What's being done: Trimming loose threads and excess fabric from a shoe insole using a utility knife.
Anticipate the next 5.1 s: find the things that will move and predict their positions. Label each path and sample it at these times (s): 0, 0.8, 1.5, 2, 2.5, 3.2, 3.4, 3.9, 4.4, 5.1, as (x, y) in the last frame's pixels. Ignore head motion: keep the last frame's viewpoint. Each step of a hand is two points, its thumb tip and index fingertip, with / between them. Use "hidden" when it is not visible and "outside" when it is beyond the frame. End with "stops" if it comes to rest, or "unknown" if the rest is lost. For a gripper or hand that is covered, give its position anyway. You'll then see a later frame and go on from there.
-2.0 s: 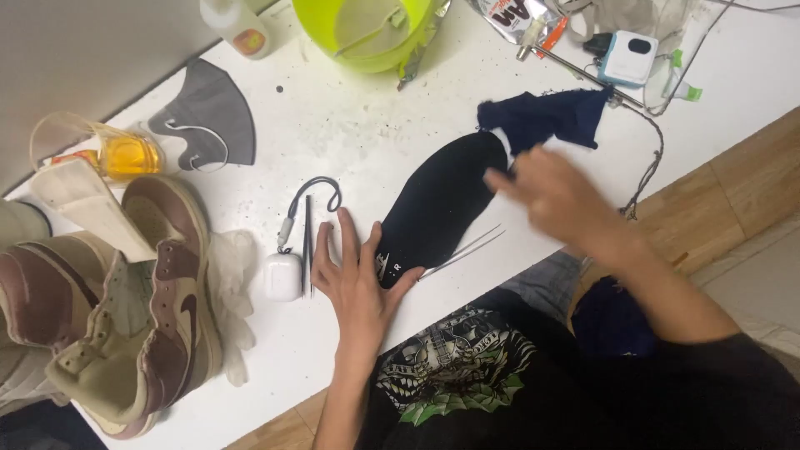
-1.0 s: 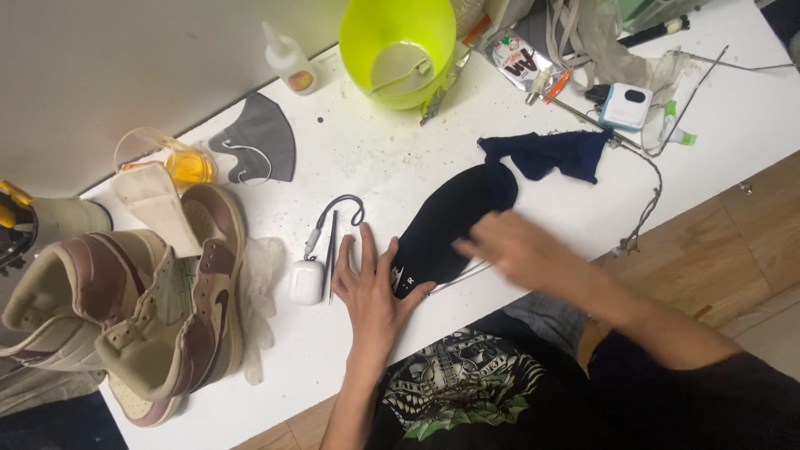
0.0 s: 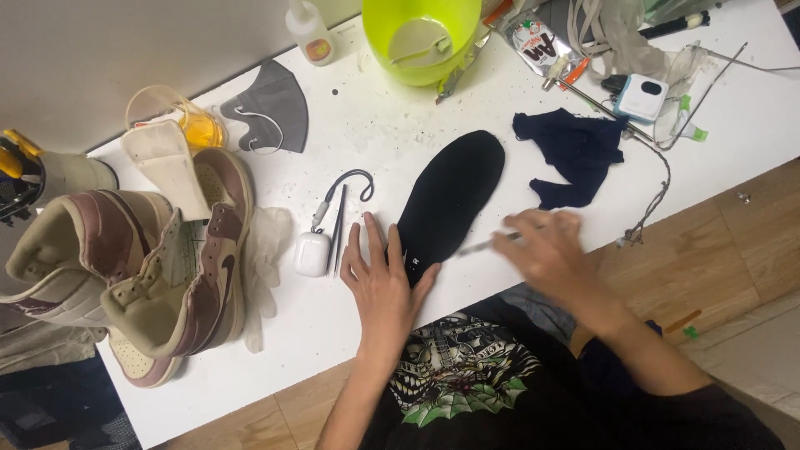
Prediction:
yellow-handled knife: hidden outside outside hidden hidden (510, 234) (499, 227) (474, 257) (436, 260) (423, 259)
black shoe insole: (449, 200) (449, 200) (449, 200) (449, 200) (449, 200) (449, 200) (439, 212) (444, 209) (448, 217) (447, 217)
metal tweezers: (488, 244) (553, 185) stops
left hand: (434, 268)/(392, 229) (291, 449)/(247, 389) outside unknown
right hand: (501, 240)/(493, 239) outside/(319, 420) (425, 435)/(384, 437) (465, 368)/(432, 367) (461, 349)/(425, 337) (499, 270)/(500, 264) (500, 253)/(516, 237) (488, 274)/(498, 256) (454, 269)/(465, 267) (451, 267)/(456, 274)

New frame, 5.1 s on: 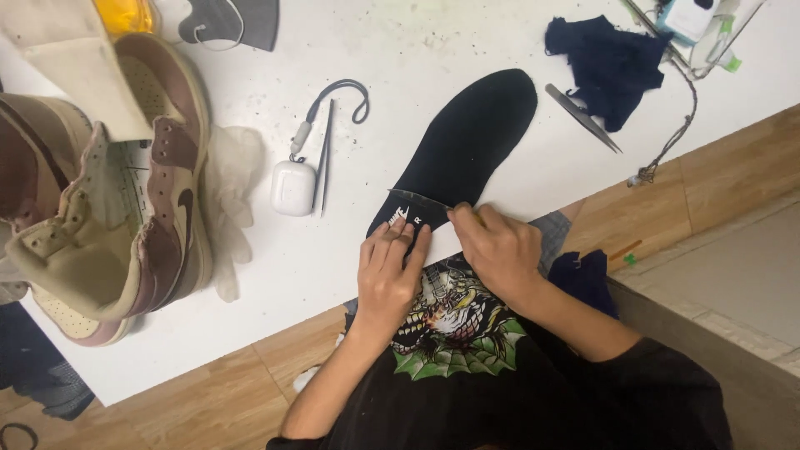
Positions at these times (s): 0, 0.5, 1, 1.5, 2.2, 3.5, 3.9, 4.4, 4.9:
yellow-handled knife: (428, 200) (466, 147) (511, 85) (521, 72) (533, 99) (547, 177) (645, 87) (624, 74) (713, 100)
left hand: (419, 239)/(430, 231) (421, 243)/(427, 233) (421, 245)/(429, 233) (424, 246)/(429, 234) (427, 245)/(429, 234) (448, 249)/(447, 241) (475, 256)/(476, 245) (470, 236)/(469, 230) (471, 237)/(468, 231)
right hand: (461, 211)/(466, 218) (492, 161)/(501, 176) (538, 106)/(547, 125) (549, 94)/(556, 113) (543, 108)/(577, 109) (580, 192)/(568, 203) (683, 113)/(668, 140) (678, 82)/(657, 112) (725, 116)/(731, 124)

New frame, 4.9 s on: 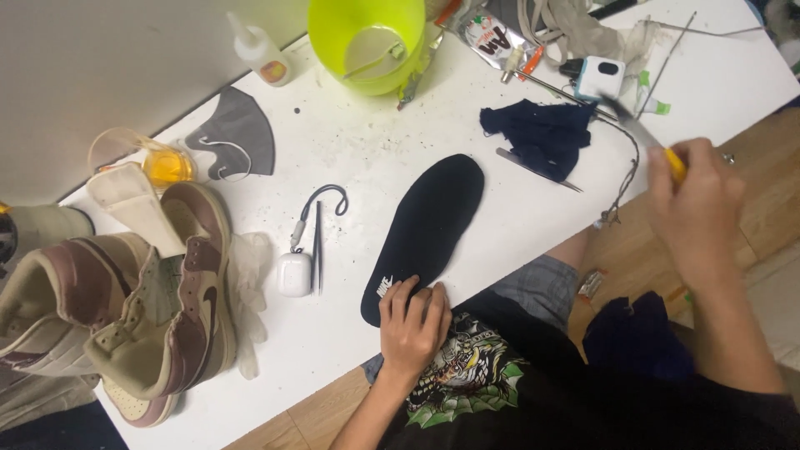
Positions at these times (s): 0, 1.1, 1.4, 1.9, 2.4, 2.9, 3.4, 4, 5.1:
yellow-handled knife: (648, 139) (609, 175) (637, 186) (554, 157) (563, 151) (552, 144) (539, 145) (531, 143) (534, 133)
navy cloth scrap: (541, 136) (541, 136) (541, 136) (541, 136) (533, 135) (551, 144) (565, 139) (558, 140) (557, 135)
left hand: (444, 294)/(439, 288) (442, 291)/(439, 288) (443, 291)/(440, 288) (437, 280)/(441, 275) (488, 124)/(484, 109) (523, 146)/(524, 144) (541, 163)/(528, 159) (544, 157)/(516, 141) (540, 147)/(536, 154)
right hand: (655, 152)/(667, 157) (632, 206)/(647, 191) (643, 212)/(652, 196) (564, 180)/(557, 191) (575, 174)/(564, 170) (556, 176)/(549, 168) (553, 181)/(545, 178) (547, 180)/(536, 184) (547, 170)/(536, 174)

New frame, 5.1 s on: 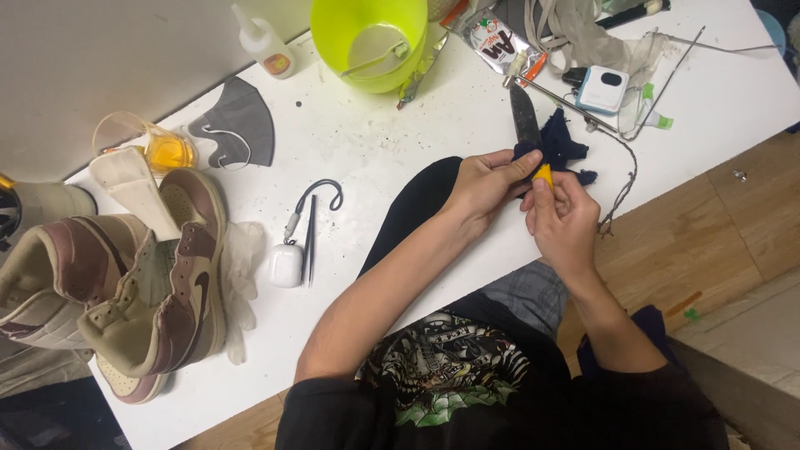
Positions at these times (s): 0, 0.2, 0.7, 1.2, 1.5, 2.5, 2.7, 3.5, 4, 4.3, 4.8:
yellow-handled knife: (531, 140) (533, 142) (535, 140) (543, 168) (553, 176) (585, 204) (598, 212) (556, 140) (555, 152) (575, 172) (590, 172)
navy cloth scrap: (556, 144) (558, 149) (560, 150) (559, 152) (562, 154) (562, 153) (554, 153) (549, 155) (549, 145) (550, 157) (533, 136)
left hand: (537, 154)/(534, 161) (537, 151)/(533, 158) (542, 147)/(540, 158) (540, 140)/(537, 153) (547, 139)/(544, 152) (566, 144)/(542, 144) (544, 123)/(535, 140) (559, 146)/(555, 148) (554, 135)/(548, 139) (563, 126)/(550, 127) (502, 74)/(512, 86)
right hand: (542, 178)/(531, 182) (543, 179)/(531, 183) (546, 180)/(537, 182) (550, 196)/(540, 199) (561, 206)/(548, 210) (595, 234)/(584, 257) (616, 245)/(607, 269) (552, 176)/(570, 168) (553, 186)/(568, 179) (573, 201)/(589, 191) (587, 208)/(603, 200)

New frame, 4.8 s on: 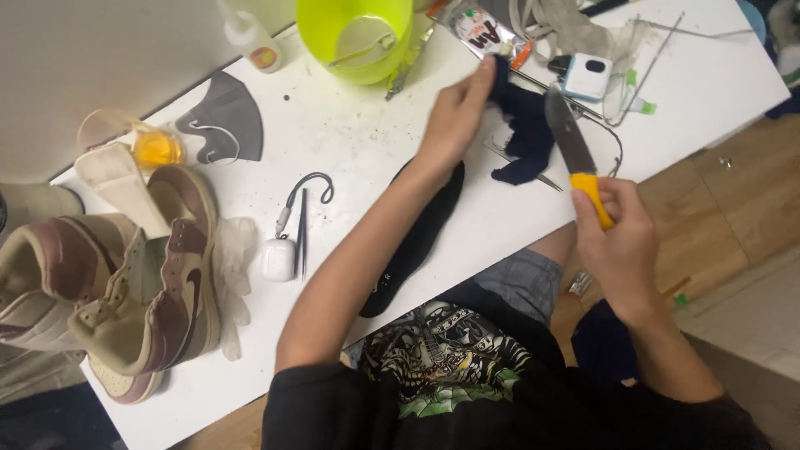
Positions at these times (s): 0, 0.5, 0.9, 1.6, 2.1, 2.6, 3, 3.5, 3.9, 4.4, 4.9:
yellow-handled knife: (579, 160) (507, 180) (437, 230) (468, 210) (469, 218) (455, 222) (452, 223) (448, 221) (448, 221) (441, 217) (430, 214)
black shoe insole: (418, 245) (418, 245) (418, 245) (418, 245) (418, 245) (418, 245) (418, 245) (418, 245) (418, 245) (418, 245) (369, 201)
left hand: (490, 63)/(500, 76) (457, 183)/(460, 168) (448, 224)/(449, 216) (452, 372)/(474, 350) (466, 383)/(468, 386) (478, 362)/(478, 368) (478, 353)/(487, 352) (451, 341)/(453, 340) (390, 284)/(394, 281) (407, 290)/(389, 269) (392, 268)/(384, 257)
right hand: (576, 196)/(592, 188) (507, 214)/(521, 202) (448, 250)/(460, 233) (458, 242)/(478, 222) (462, 237)/(467, 226) (453, 239)/(462, 227) (450, 238)/(461, 227) (449, 236)/(459, 225) (448, 237)/(459, 226) (442, 235)/(452, 223) (444, 233)/(444, 222)

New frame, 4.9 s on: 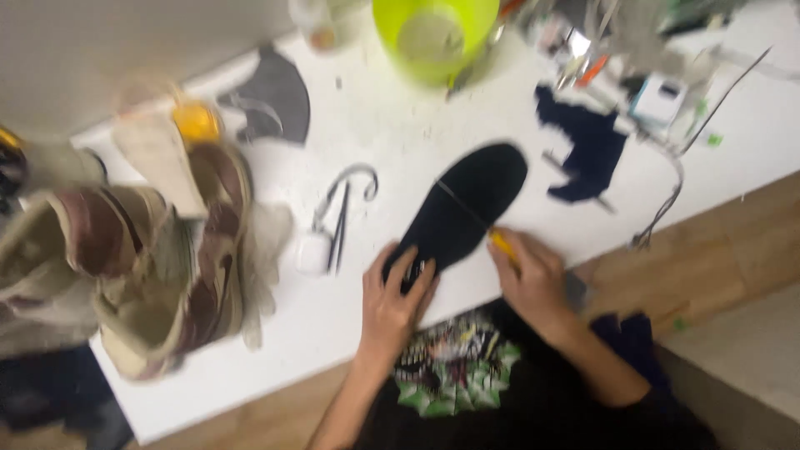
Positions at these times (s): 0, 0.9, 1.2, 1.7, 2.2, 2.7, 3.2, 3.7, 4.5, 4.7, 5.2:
yellow-handled knife: (481, 222) (452, 229) stops
left hand: (437, 275)/(432, 263) (437, 282)/(436, 262) (460, 318)/(441, 261) (417, 294)/(448, 262) (421, 295)/(453, 261) stops
right hand: (495, 244)/(495, 232) (476, 249)/(485, 246) (472, 247)/(482, 242) (468, 246)/(484, 251) stops

